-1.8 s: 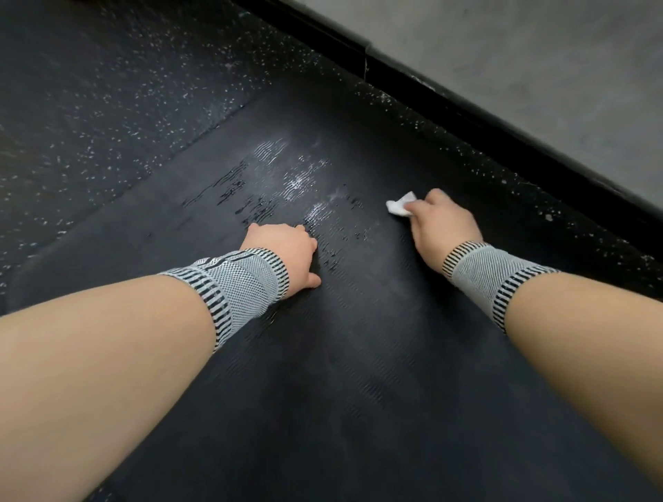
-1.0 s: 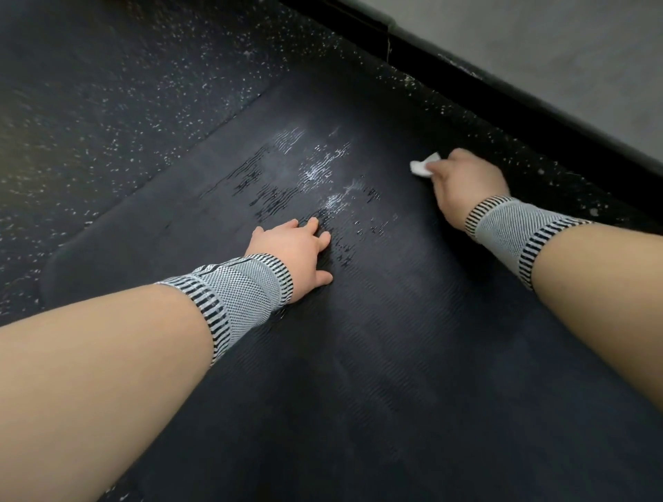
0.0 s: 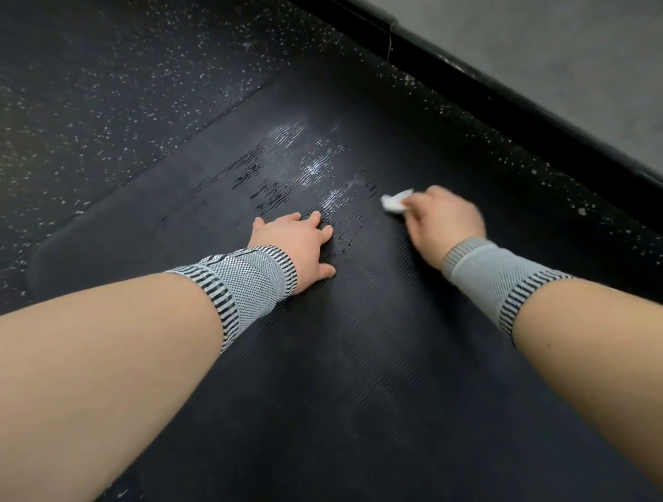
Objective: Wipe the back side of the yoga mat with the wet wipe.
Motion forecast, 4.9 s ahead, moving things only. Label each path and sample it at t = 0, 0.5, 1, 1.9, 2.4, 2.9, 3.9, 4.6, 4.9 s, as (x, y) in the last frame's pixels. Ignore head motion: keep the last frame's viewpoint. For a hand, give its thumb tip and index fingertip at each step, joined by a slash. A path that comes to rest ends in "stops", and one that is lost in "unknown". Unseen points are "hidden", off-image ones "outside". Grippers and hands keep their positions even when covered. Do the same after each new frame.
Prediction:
crumpled white wet wipe: (397, 202) (397, 213) (360, 238) (342, 260) (295, 293) (247, 323) (117, 428) (162, 344) (94, 399)
left hand: (336, 267)/(331, 222) (326, 268)/(325, 226) (281, 284)/(283, 247) (231, 319)/(239, 280) (207, 342)/(218, 299) (174, 369)/(186, 321) (84, 397)/(110, 346) (64, 403)/(93, 348) (63, 394)/(93, 336)
right hand: (407, 207)/(406, 202) (404, 221)/(406, 217) (366, 249)/(369, 246) (345, 273)/(346, 257) (296, 306)/(298, 289) (246, 338)/(244, 314) (126, 446)/(127, 415) (167, 351)/(171, 338) (103, 409)/(101, 391)

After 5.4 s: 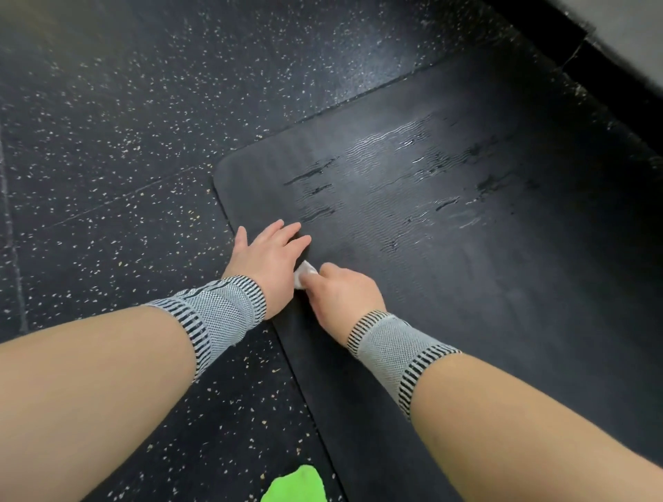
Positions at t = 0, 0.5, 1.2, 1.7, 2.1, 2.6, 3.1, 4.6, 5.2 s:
crumpled white wet wipe: (304, 273) (367, 253) (496, 191) (479, 192) (473, 184) (497, 170) (574, 137) (465, 196) (413, 206)
left hand: (287, 260)/(306, 224) (355, 244)/(365, 210) (453, 222)/(439, 167) (463, 234)/(463, 152) (459, 231)/(463, 151) (461, 230)/(462, 151) (483, 214)/(480, 146) (408, 230)/(416, 165) (368, 235)/(376, 179)
right hand: (309, 283)/(304, 271) (382, 281)/(378, 269) (507, 197)/(499, 193) (488, 203)/(482, 203) (476, 203)/(473, 197) (511, 185)/(503, 177) (592, 142)/(586, 135) (470, 211)/(468, 199) (431, 208)/(427, 204)

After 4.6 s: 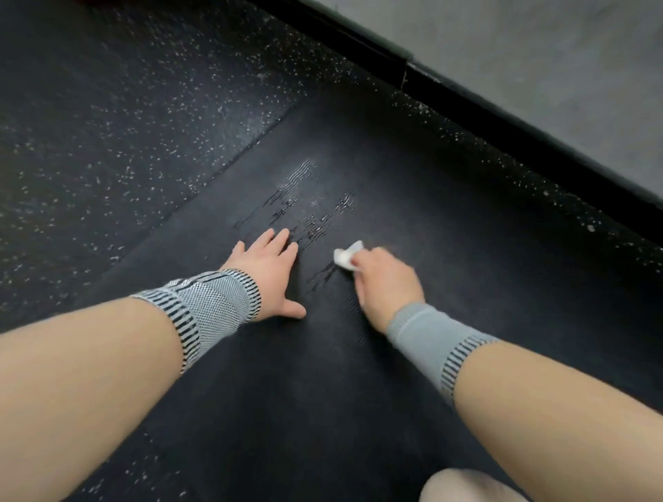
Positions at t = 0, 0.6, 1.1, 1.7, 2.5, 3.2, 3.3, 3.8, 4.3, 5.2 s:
crumpled white wet wipe: (348, 256) (303, 282) (314, 263) (272, 292) (209, 329) (163, 365) (134, 409) (192, 353) (271, 272) (378, 163)
left hand: (305, 311)/(294, 235) (266, 332)/(258, 265) (215, 361)/(214, 292) (162, 398)/(163, 325) (118, 400)/(136, 339) (103, 393)/(143, 328) (108, 388)/(147, 325) (171, 345)/(193, 294) (245, 274)/(266, 234) (324, 191)/(292, 147)
right hand: (358, 270)/(353, 256) (319, 282)/(316, 274) (326, 267)/(331, 264) (280, 301)/(280, 284) (221, 338)/(208, 324) (177, 377)/(165, 353) (150, 421)/(145, 402) (210, 362)/(206, 350) (293, 287)/(288, 279) (389, 169)/(385, 163)

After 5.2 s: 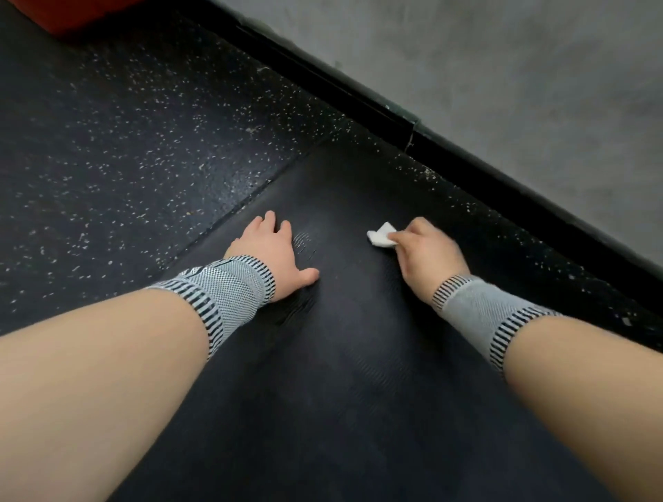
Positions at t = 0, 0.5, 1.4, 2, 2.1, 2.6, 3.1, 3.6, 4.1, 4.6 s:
crumpled white wet wipe: (381, 236) (375, 211) (345, 171) (314, 152) (280, 177) (320, 153) (355, 181) (349, 263) (373, 273) (340, 299)
left hand: (320, 269)/(283, 214) (309, 263)/(287, 212) (309, 262)/(288, 212) (309, 262)/(288, 212) (309, 262)/(287, 211) (309, 261)/(287, 211) (307, 262)/(285, 212) (293, 309)/(256, 247) (265, 381)/(221, 308) (263, 377)/(221, 290)
right hand: (395, 245)/(389, 235) (385, 213)/(382, 206) (355, 172)/(351, 166) (319, 157)/(323, 152) (293, 174)/(289, 169) (322, 153)/(334, 147) (361, 186)/(361, 182) (360, 272)/(359, 266) (383, 282)/(385, 273) (351, 309)/(352, 300)

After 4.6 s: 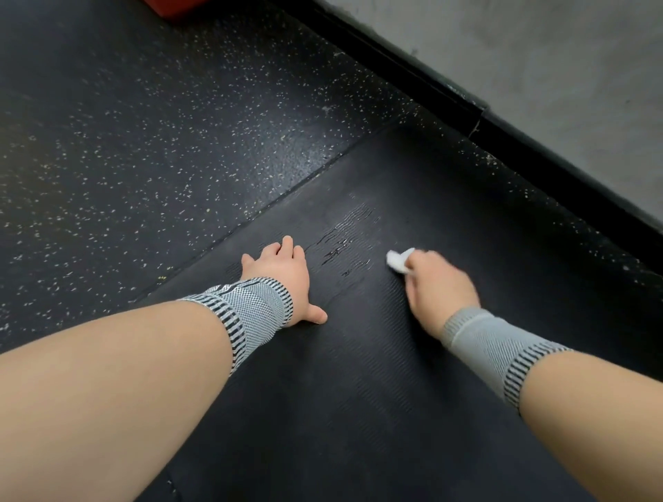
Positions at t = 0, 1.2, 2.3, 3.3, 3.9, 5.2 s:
crumpled white wet wipe: (399, 261) (374, 231) (350, 198) (333, 167) (325, 196) (354, 296)
left hand: (328, 316)/(296, 242) (327, 317)/(297, 239) (328, 314)/(299, 237) (327, 313)/(299, 237) (326, 314)/(296, 238) (263, 370)/(250, 291)
right hand: (409, 269)/(409, 263) (382, 235)/(384, 233) (358, 201)/(359, 199) (343, 167)/(350, 167) (337, 198)/(332, 196) (369, 302)/(363, 292)

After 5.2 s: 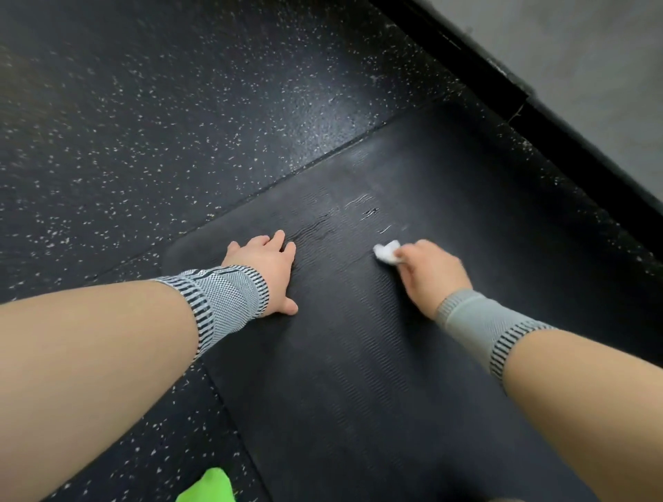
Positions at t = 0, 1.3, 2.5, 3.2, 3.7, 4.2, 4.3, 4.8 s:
crumpled white wet wipe: (386, 253) (403, 216) (384, 194) (325, 209) (358, 170) (339, 159) (339, 159) (312, 176)
left hand: (298, 307)/(291, 237) (298, 306)/(292, 236) (300, 305)/(294, 236) (300, 305)/(294, 235) (302, 304)/(295, 237) (277, 235)/(287, 202) (270, 247)/(285, 201) (254, 238)/(280, 202)
right hand: (401, 258)/(395, 251) (408, 223)/(411, 219) (393, 198)/(397, 197) (336, 208)/(337, 206) (369, 176)/(371, 172) (346, 163)/(349, 160) (346, 163)/(349, 162) (324, 180)/(321, 178)

